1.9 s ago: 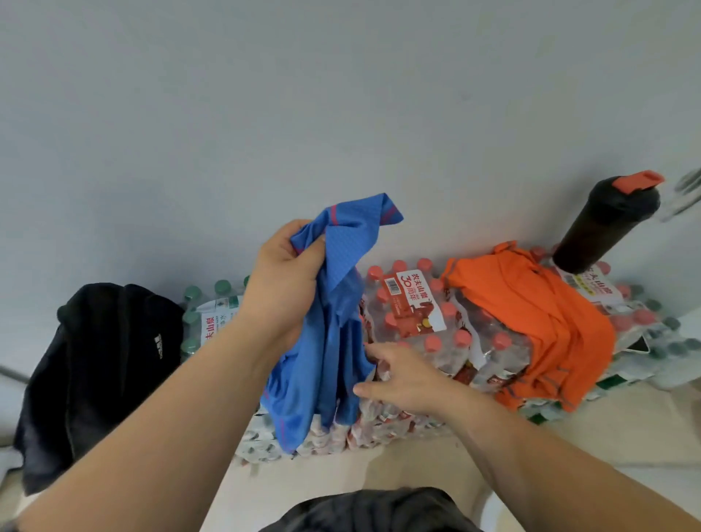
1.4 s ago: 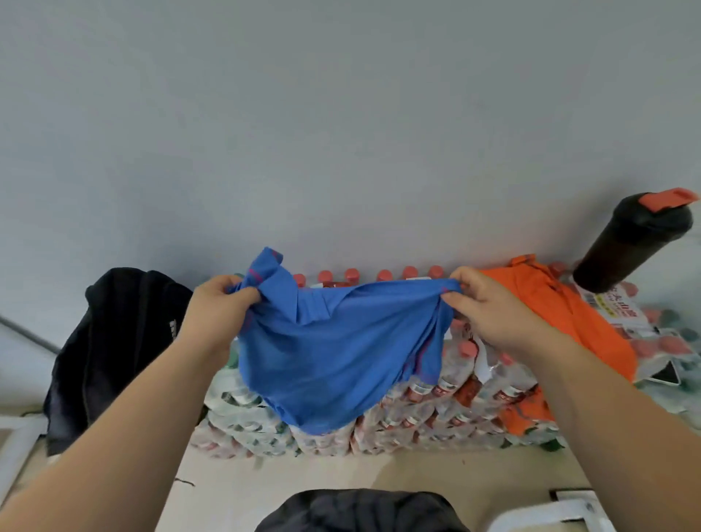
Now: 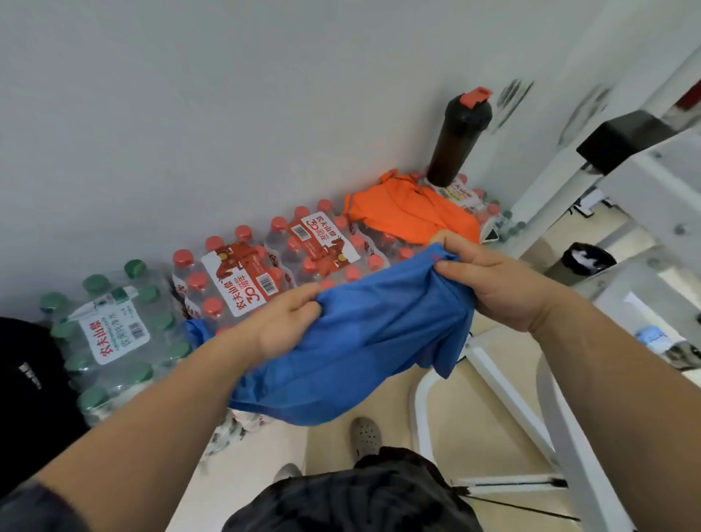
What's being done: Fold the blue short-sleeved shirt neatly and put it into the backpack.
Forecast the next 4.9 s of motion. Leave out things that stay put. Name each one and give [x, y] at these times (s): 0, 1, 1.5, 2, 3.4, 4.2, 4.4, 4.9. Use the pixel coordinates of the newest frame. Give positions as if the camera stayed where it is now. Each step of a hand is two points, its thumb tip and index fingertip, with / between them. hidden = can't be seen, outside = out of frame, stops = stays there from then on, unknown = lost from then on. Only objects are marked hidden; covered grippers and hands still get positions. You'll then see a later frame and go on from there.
blue short-sleeved shirt: [361, 335] [317, 358] [295, 318] [311, 284] [278, 271] [284, 260] [282, 263] [277, 263]
left hand: [319, 305]/[327, 317] [254, 339]/[204, 353] [227, 317]/[224, 319] [228, 284]/[209, 308] [317, 234]/[295, 214] [345, 242]/[311, 210] stops
right hand: [426, 264]/[431, 266] [370, 306]/[376, 305] [363, 255]/[367, 264] [352, 233]/[359, 236] [333, 219]/[332, 200] [337, 194]/[341, 198] [353, 221]/[351, 213] [340, 187]/[332, 200]

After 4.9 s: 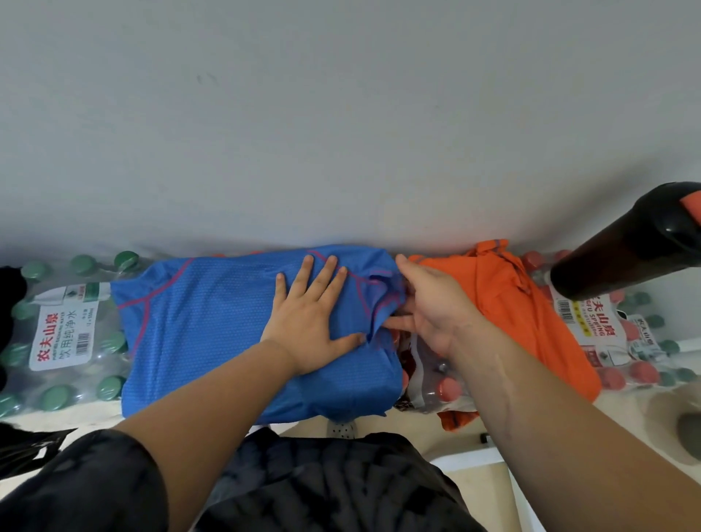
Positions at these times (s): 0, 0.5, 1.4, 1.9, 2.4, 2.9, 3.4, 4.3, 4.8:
blue short-sleeved shirt: [261, 332] [272, 342] [265, 336] [248, 339] [240, 338] [223, 344] [250, 341] [276, 345] [279, 340]
left hand: [362, 333]/[343, 265] [256, 328]/[236, 277] [136, 304]/[135, 305] [140, 315]/[123, 301] [108, 287]/[114, 298] [85, 309]/[82, 315] [108, 289]/[128, 281] [156, 289]/[160, 261] [186, 311]/[170, 286]
right hand: [393, 259]/[377, 269] [308, 334]/[331, 276] [169, 347]/[196, 289] [161, 346]/[197, 284] [159, 354]/[196, 285] [155, 352]/[195, 284] [164, 353]/[197, 286] [337, 273]/[337, 250] [350, 285]/[358, 275]

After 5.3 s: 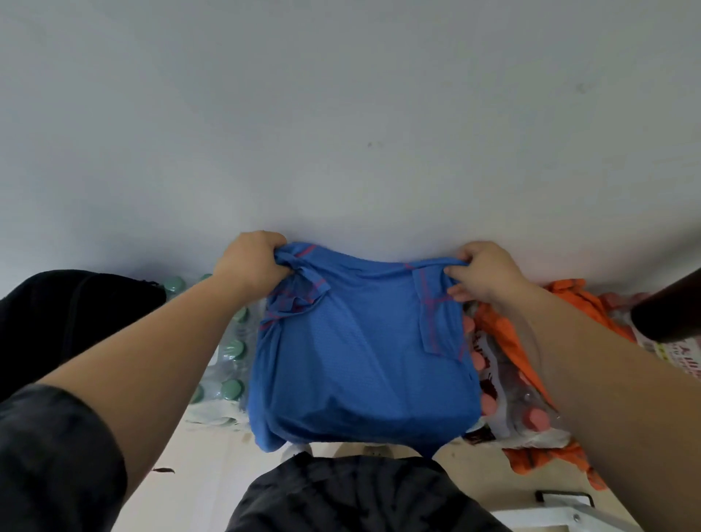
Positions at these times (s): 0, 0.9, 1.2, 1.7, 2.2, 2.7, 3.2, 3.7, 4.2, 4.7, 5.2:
blue short-sleeved shirt: [367, 346] [361, 377] [360, 375] [359, 376] [369, 353] [364, 370] [363, 371] [364, 372] [383, 354] [381, 358] [378, 359]
left hand: [287, 267]/[280, 267] [272, 328]/[264, 339] [303, 325]/[297, 297] [288, 343]/[288, 311] [289, 283]/[284, 275] [260, 334]/[264, 324] [292, 325]/[290, 303] [299, 321]/[295, 310] [293, 291]/[298, 284] [311, 312]/[301, 310] [319, 312]/[309, 308]
right hand: [447, 271]/[452, 272] [451, 328]/[453, 332] [418, 321]/[417, 289] [439, 332]/[446, 317] [463, 268]/[474, 262] [459, 342]/[461, 331] [429, 313]/[432, 285] [442, 330]/[451, 319] [473, 304]/[476, 291] [444, 311]/[451, 304] [432, 306]/[436, 295]

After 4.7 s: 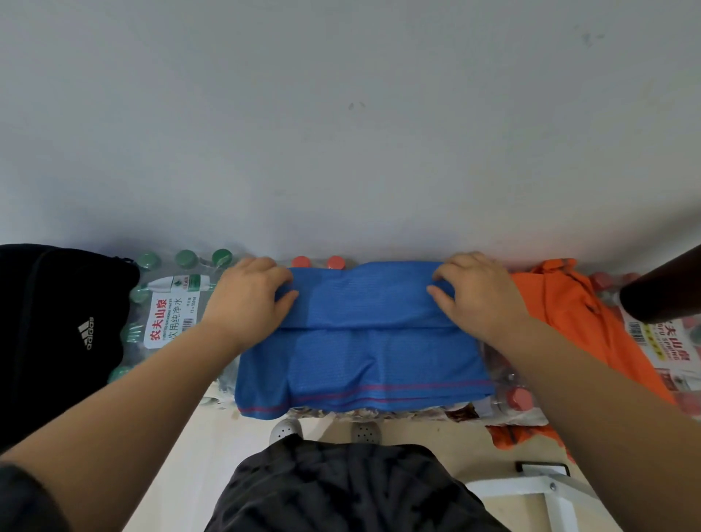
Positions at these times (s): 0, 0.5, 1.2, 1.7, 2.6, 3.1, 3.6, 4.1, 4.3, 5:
blue short-sleeved shirt: [366, 338] [364, 339] [361, 326] [363, 328] [365, 340] [359, 341] [351, 328] [424, 326] [444, 327] [421, 328]
left hand: [293, 290]/[283, 288] [302, 290]/[292, 285] [301, 332]/[291, 331] [306, 315]/[303, 293] [308, 378]/[262, 299] [282, 339]/[263, 332] [265, 323]/[250, 281] [414, 306]/[409, 257] [469, 332]/[455, 282] [476, 362]/[464, 306]
right hand: [432, 289]/[440, 283] [420, 285]/[424, 273] [423, 337]/[436, 331] [421, 313]/[422, 287] [400, 357]/[400, 304] [359, 364]/[362, 313] [335, 367]/[353, 314] [445, 337]/[443, 305] [484, 344]/[477, 306] [479, 340]/[471, 315]

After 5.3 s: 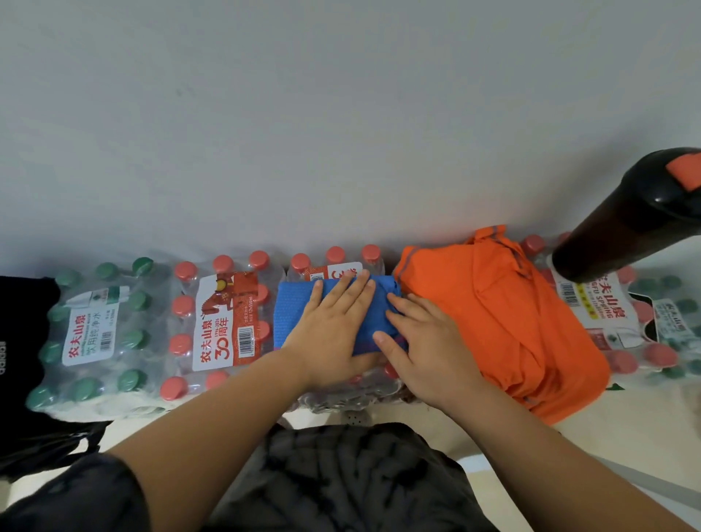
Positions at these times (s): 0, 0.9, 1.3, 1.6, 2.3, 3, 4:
blue short-sleeved shirt: [334, 313] [331, 318] [313, 317] [304, 310] [343, 303] [343, 304] [306, 302]
left hand: [383, 349]/[370, 280] [304, 312]/[289, 299] [288, 303]/[289, 300] [264, 299]/[265, 287] [346, 275]/[334, 254] [352, 318]/[343, 270] [310, 310]/[313, 274]
right hand: [378, 332]/[385, 313] [324, 348]/[342, 295] [308, 352]/[325, 293] [292, 348]/[316, 279] [359, 294]/[360, 267] [348, 332]/[357, 279] [322, 318]/[323, 281]

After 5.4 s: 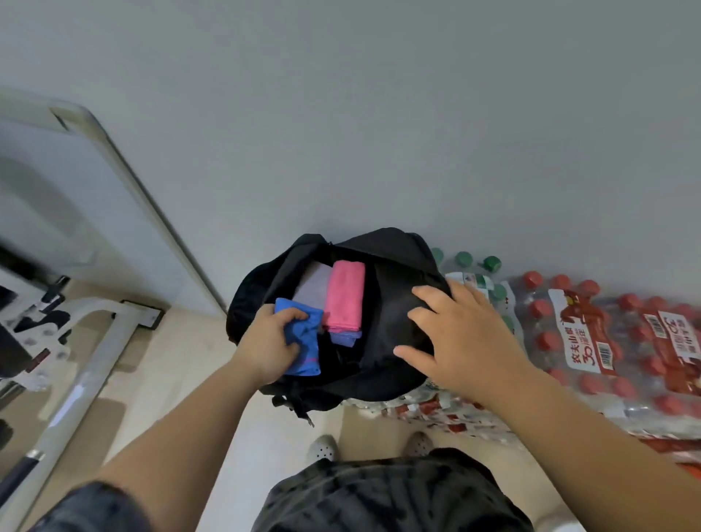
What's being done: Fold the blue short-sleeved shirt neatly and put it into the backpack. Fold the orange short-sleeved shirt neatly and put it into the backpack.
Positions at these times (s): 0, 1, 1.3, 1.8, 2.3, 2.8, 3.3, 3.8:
blue short-sleeved shirt: [300, 335] [337, 283] [341, 268] [343, 282] [338, 288] [382, 291] hidden hidden
left hand: [291, 346]/[305, 319] [342, 282]/[319, 271] [342, 276]/[324, 254] [351, 293]/[342, 278] [351, 295]/[351, 270] [399, 294]/[384, 269] [695, 348]/[675, 318] outside
right hand: [399, 349]/[419, 326] [411, 354]/[426, 344] [407, 352]/[422, 341] [406, 347]/[418, 334] [417, 349]/[429, 336] [455, 363]/[437, 317] [691, 401]/[669, 358] outside

